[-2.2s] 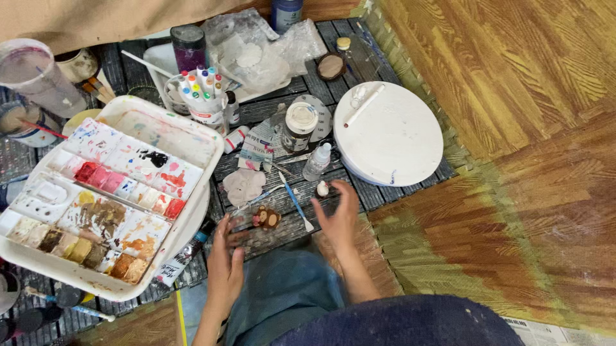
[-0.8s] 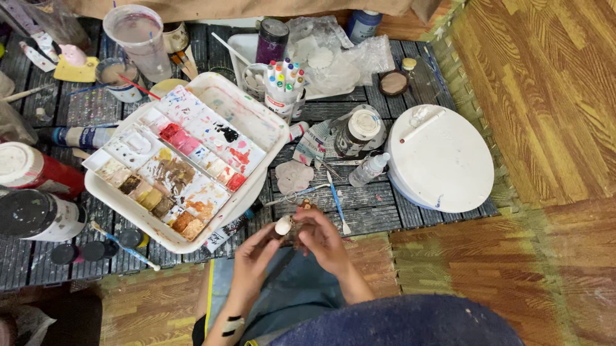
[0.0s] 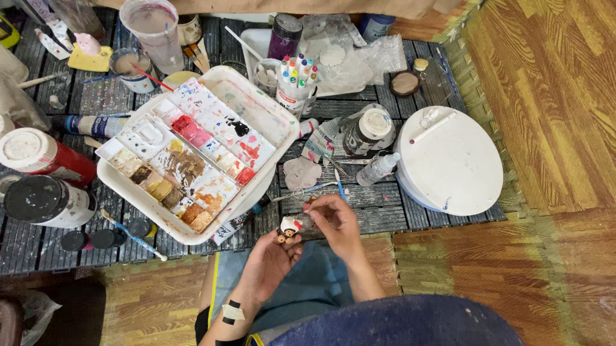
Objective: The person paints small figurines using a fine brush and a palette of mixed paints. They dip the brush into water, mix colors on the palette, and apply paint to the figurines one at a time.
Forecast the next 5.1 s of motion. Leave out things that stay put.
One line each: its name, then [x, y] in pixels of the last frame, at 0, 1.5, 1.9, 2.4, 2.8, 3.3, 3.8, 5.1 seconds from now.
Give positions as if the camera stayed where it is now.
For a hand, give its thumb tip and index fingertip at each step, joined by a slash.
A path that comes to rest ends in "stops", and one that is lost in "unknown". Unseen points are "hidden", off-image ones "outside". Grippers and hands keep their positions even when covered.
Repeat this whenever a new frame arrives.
small brown figurine with white hood and red bow: [289, 230] [133, 242] [135, 238] [138, 237] [148, 224] [135, 211] [125, 211] [141, 256]
red-handled paintbrush: [152, 78] [171, 100] [157, 33] [106, 41] stops
fine blue-handled paintbrush: hidden hidden hidden hidden hidden outside outside [267, 182]
left hand: [273, 231]/[291, 233] [137, 260]/[132, 240] [138, 254]/[132, 235] [142, 255]/[136, 236] [149, 240]/[143, 223] [139, 229]/[132, 210] [133, 228]/[122, 208] [155, 269]/[148, 243]
right hand: [314, 214]/[315, 206] [168, 90]/[155, 91] [138, 30]/[136, 33] outside [136, 4]/[139, 0] outside outside [264, 180]/[259, 181]

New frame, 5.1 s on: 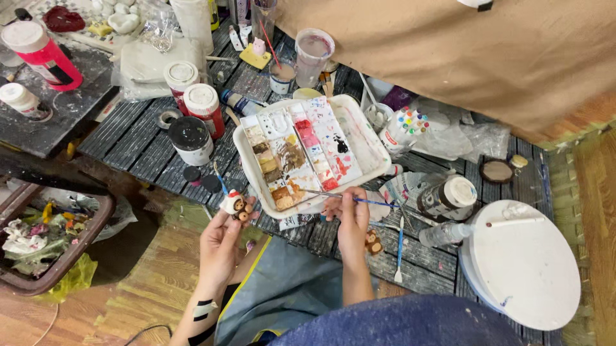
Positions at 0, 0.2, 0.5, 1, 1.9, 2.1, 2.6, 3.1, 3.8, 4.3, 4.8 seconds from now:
small brown figurine with white hood and red bow: [235, 206] [233, 213] [236, 213] [238, 215] [244, 218] [246, 219] [246, 219] [252, 219] [270, 231] stops
fine blue-handled paintbrush: [348, 198] [349, 203] [354, 200] [352, 205] [349, 204] [347, 202] [348, 204] [360, 205] [339, 265] [333, 265] [320, 271]
left hand: [238, 222]/[241, 200] [236, 226]/[242, 207] [239, 229]/[242, 209] [239, 230]/[244, 212] [244, 234]/[244, 214] [246, 234]/[246, 215] [245, 234]/[246, 216] [254, 235]/[255, 218] [277, 247]/[273, 230] stops
right hand: [347, 195]/[342, 194] [347, 200]/[339, 198] [338, 197]/[336, 196] [334, 201]/[334, 197] [333, 201]/[332, 201] [332, 200]/[331, 200] [331, 203]/[334, 201] [348, 205]/[342, 199] [315, 254]/[318, 252] [314, 255]/[317, 252] [304, 259]/[309, 256]

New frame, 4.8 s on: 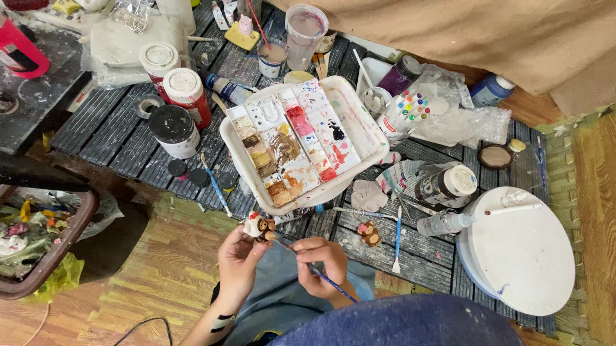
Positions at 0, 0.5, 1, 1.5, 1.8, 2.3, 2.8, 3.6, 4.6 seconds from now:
small brown figurine with white hood and red bow: [259, 228] [258, 227] [263, 224] [266, 225] [265, 225] [266, 226] [263, 224] [305, 261] [332, 267]
fine blue-handled paintbrush: [316, 270] [316, 270] [341, 252] [333, 257] [331, 256] [332, 254] [338, 265] [334, 246] [377, 277]
left hand: [266, 244]/[261, 226] [266, 244]/[262, 226] [266, 240]/[273, 221] [269, 242]/[275, 227] [267, 243]/[274, 227] [268, 242]/[275, 230] [265, 240]/[273, 222] [291, 267]/[308, 272] [316, 276]/[327, 276]
right hand: [299, 257]/[304, 254] [298, 257]/[302, 254] [330, 241]/[328, 239] [313, 249]/[314, 242] [315, 250]/[317, 244] [319, 248]/[321, 241] [317, 250]/[320, 246] [317, 246]/[317, 241] [349, 247]/[356, 246]

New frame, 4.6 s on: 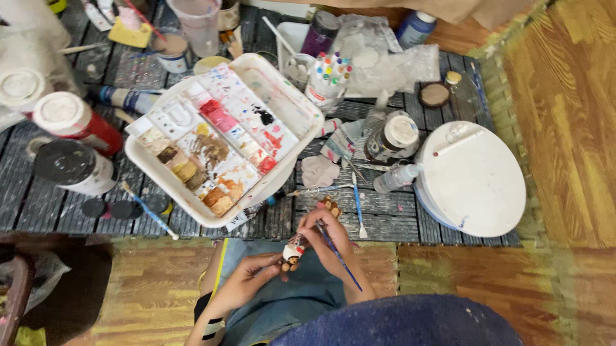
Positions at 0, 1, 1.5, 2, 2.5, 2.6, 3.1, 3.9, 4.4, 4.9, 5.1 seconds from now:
small brown figurine with white hood and red bow: [293, 255] [390, 221] stops
fine blue-handled paintbrush: [336, 252] [414, 235] [414, 233] [418, 244] [358, 259] [362, 252] [355, 209] [202, 38] hidden hidden hidden
left hand: [279, 269]/[291, 264] [301, 247]/[309, 240] [300, 247]/[308, 240] [296, 250]/[303, 242] [259, 255]/[267, 261] [248, 260]/[251, 263] [148, 233]/[148, 238] [113, 203]/[111, 203] [100, 199]/[97, 197] [171, 140]/[162, 139] [274, 163]/[266, 131]
right hand: [303, 230]/[309, 228] [412, 211]/[417, 213] [411, 209]/[417, 210] [426, 213]/[430, 216] [350, 232]/[348, 223] [350, 228]/[344, 218] [339, 187]/[338, 188] [184, 37]/[189, 34] [174, 45]/[183, 42] [230, 89]/[225, 75] [282, 170]/[268, 142]

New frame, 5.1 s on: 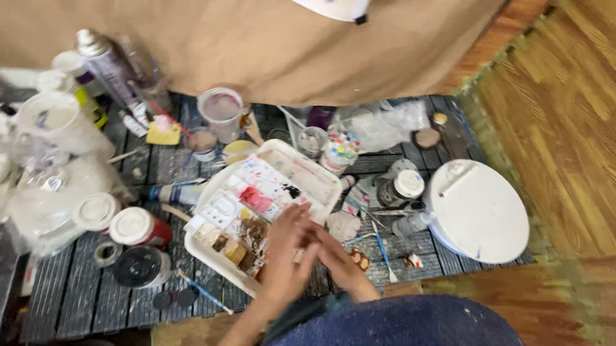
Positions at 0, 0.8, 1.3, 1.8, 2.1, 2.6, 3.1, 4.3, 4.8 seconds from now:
small unpainted white figurine: [454, 170] [454, 170] [454, 170] [454, 170] [454, 170] [476, 181] [354, 254] [328, 234] [320, 243]
left hand: [318, 243]/[309, 217] [347, 257]/[343, 247] [329, 285]/[324, 275] [321, 264]/[320, 266] [332, 253]/[331, 250] [275, 252]/[272, 229] [330, 254]/[342, 238] [323, 250]/[322, 234] [310, 251]/[315, 241]
right hand: [324, 246]/[304, 217] [385, 271]/[355, 227] [378, 292]/[334, 254] [444, 290]/[399, 266] [495, 251]/[489, 239] [476, 184]/[485, 171] [375, 263]/[373, 241] [345, 243]/[343, 220] [341, 250]/[333, 236]

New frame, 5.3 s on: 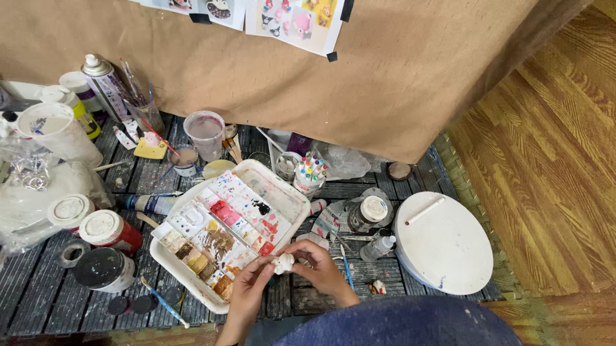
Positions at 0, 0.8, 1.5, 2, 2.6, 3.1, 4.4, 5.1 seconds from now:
small unpainted white figurine: [283, 262] [292, 249] [298, 250] [290, 256] [293, 262] [288, 253] [291, 225] [278, 231]
left hand: [271, 269]/[275, 259] [275, 264]/[282, 258] [286, 266]/[284, 258] [281, 270]/[282, 254] [283, 276]/[284, 262] [285, 273]/[284, 263] [238, 299]/[235, 289] [156, 301]/[155, 292]
right hand: [290, 266]/[287, 253] [302, 249]/[297, 246] [304, 259]/[308, 250] [293, 264]/[292, 251] [300, 266]/[297, 254] [296, 259]/[286, 245] [297, 231]/[295, 217] [294, 235]/[295, 223]

